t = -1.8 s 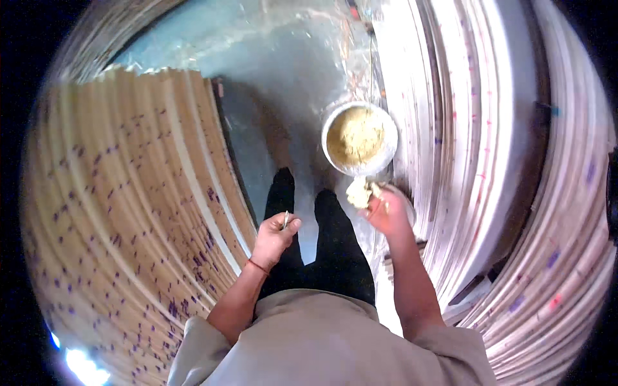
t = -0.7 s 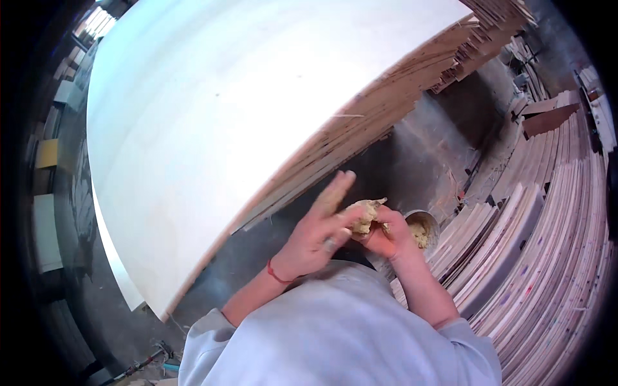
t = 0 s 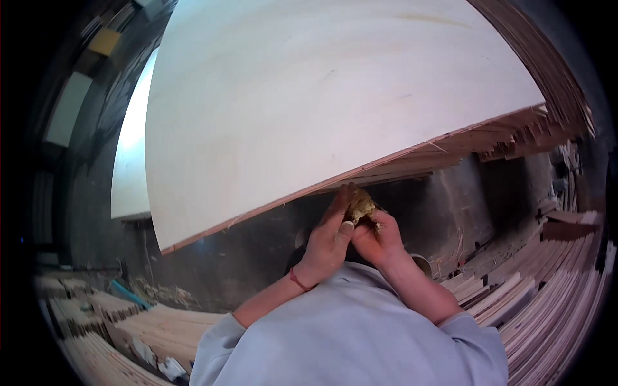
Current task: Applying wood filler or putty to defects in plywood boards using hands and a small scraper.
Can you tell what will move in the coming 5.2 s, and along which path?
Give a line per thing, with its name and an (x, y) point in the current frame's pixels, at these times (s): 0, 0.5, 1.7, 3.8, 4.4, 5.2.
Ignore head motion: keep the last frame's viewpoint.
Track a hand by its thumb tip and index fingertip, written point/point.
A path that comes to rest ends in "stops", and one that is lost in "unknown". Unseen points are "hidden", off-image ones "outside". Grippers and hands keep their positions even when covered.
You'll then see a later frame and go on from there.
putty knife with lump of yellow putty: (360, 205) (452, 218) (473, 146) hidden (134, 66) (145, 111)
small metal scraper: (299, 293) (233, 343) (86, 181) hidden (149, 251) (135, 204)
large pale plywood sheet: (314, 87) (314, 87) (280, 24) (108, 65) (163, 134) (163, 134)
left hand: (352, 225)/(347, 195) (217, 293)/(214, 256) (84, 184)/(89, 188) (160, 178)/(163, 182) (152, 248)/(156, 250) (134, 205)/(139, 209)
right hand: (370, 210)/(358, 194) (458, 206)/(450, 202) (484, 145)/(474, 125) unknown

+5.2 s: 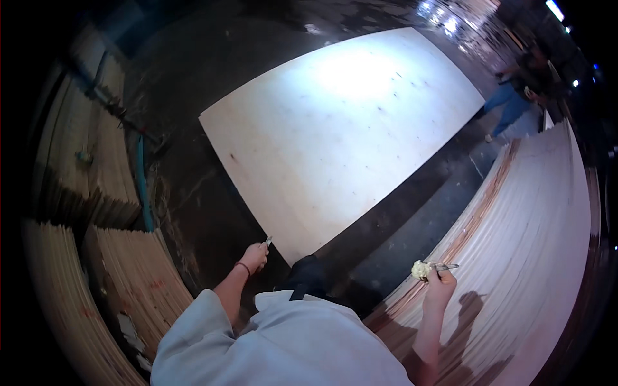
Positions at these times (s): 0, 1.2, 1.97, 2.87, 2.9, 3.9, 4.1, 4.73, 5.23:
putty knife with lump of yellow putty: (425, 270) (303, 319) (225, 182) (233, 151) (233, 151) (255, 193) (254, 183) (200, 237) (182, 239)
small metal scraper: (267, 242) (284, 316) (183, 211) (216, 159) (217, 156) (175, 265) (176, 288) (194, 385) outside
left hand: (266, 242)/(267, 256) (292, 333)/(301, 297) (180, 213)/(182, 216) (214, 165)/(214, 165) (215, 160)/(215, 160) (180, 263)/(178, 268) (178, 281)/(183, 290) (188, 380)/(191, 378) outside
right hand: (432, 267)/(430, 263) (310, 318)/(303, 311) (228, 181)/(228, 179) (238, 151)/(234, 150) (238, 153)/(233, 151) (256, 189)/(257, 191) (255, 180)/(254, 181) (195, 237)/(204, 235) (177, 239)/(183, 237)

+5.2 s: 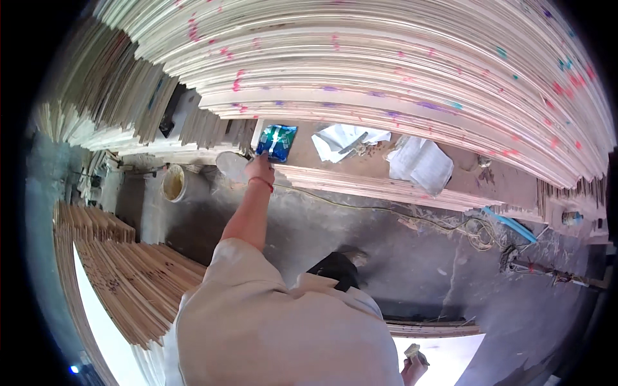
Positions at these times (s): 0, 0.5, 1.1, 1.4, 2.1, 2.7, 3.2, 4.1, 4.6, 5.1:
putty knife with lump of yellow putty: (413, 352) (402, 356) hidden hidden hidden (401, 365) (413, 354) (351, 339) (325, 294) (329, 270)
small metal scraper: (283, 181) (265, 183) hidden hidden hidden (331, 236) hidden hidden hidden hidden
blue-green plastic packet: (276, 142) (296, 182) hidden hidden hidden (385, 235) (300, 207) (171, 149) (174, 130) hidden
left hand: (261, 150)/(262, 156) (276, 180)/(278, 175) unknown
right hand: (417, 353)/(414, 351) (403, 358)/(404, 356) (403, 369)/(403, 364) (405, 357)/(403, 357) (408, 353)/(406, 351) (403, 367)/(403, 365) (414, 356)/(415, 353) (357, 339)/(354, 340) (328, 296)/(330, 298) (329, 269)/(339, 264)

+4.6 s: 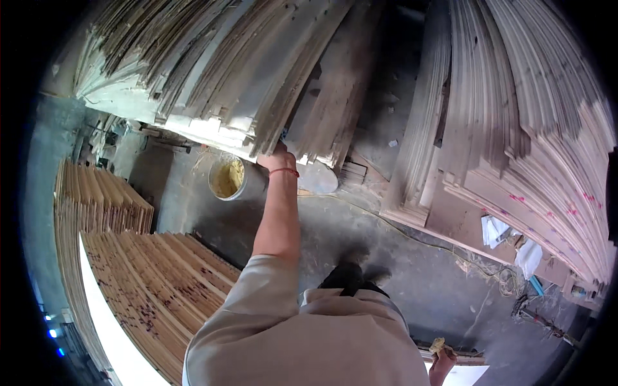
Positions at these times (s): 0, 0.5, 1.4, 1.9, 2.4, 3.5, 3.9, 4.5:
putty knife with lump of yellow putty: (438, 345) (437, 323) (433, 297) (427, 270) (419, 260) (330, 203) (214, 237) (172, 274)
large pale plywood sheet: (108, 333) (108, 333) (108, 333) (108, 333) (108, 333) (108, 333) (108, 333) (144, 377)
left hand: (255, 138)/(259, 133) (274, 143)/(270, 144) (292, 143)/(291, 149) (289, 195)/(294, 193) (282, 144)/(279, 130) (243, 247)/(254, 241) (181, 368)/(182, 354) (156, 361)/(159, 355)
right hand: (441, 347)/(444, 349) (439, 323)/(446, 319) (436, 297)/(435, 295) (427, 271)/(427, 269) (423, 264)/(422, 260) (330, 197)/(332, 196) (216, 238)/(212, 239) (169, 272)/(167, 276)

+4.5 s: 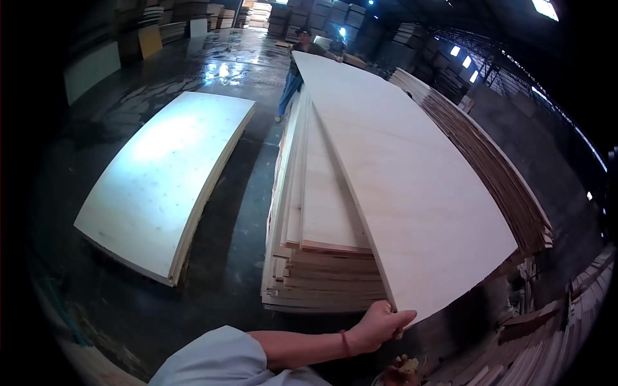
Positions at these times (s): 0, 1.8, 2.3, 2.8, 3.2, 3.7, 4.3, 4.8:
putty knife with lump of yellow putty: (407, 368) (501, 288) (407, 229) (293, 162) (237, 132) (206, 151) (198, 181) (164, 174)
small metal scraper: hidden hidden hidden hidden hidden (145, 309) (132, 241) (132, 174)
large pale plywood sheet: (406, 164) (300, 204) (342, 121) (184, 78) (162, 185) stops
left hand: (412, 313)/(408, 322) (138, 270)/(141, 280) (226, 291)/(229, 296) (174, 246)/(178, 253) (151, 296)/(166, 297) (135, 305)/(141, 306) (130, 218)/(135, 228) (137, 166)/(148, 175)
right hand: (410, 371)/(412, 359) (506, 292)/(502, 280) unknown

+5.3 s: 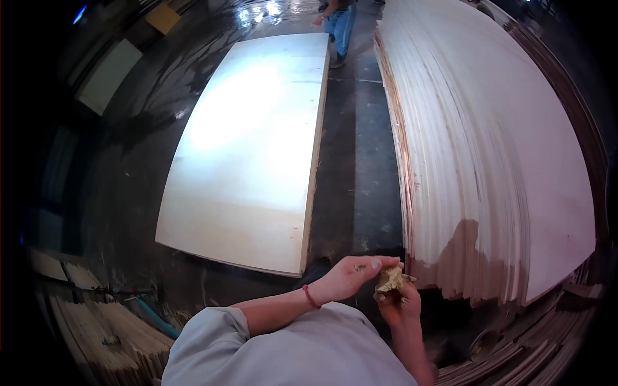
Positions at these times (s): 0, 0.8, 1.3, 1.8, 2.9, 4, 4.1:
putty knife with lump of yellow putty: (392, 280) (398, 210) (352, 119) (336, 85) (311, 108) (363, 141) (364, 140)
small metal scraper: (359, 267) (371, 211) (331, 109) (302, 108) (308, 153) (303, 128) (303, 124)
left hand: (380, 263)/(396, 262) (382, 218)/(383, 172) (347, 109)/(339, 95) (311, 102)/(316, 106) (308, 152)/(310, 153) (305, 129)/(307, 131) (306, 124)/(308, 126)
right hand: (398, 280)/(392, 272) (405, 207)/(392, 194) (355, 116)/(342, 119) (338, 84)/(332, 84) (313, 110)/(311, 109) (363, 138)/(364, 140) (364, 138)/(364, 139)

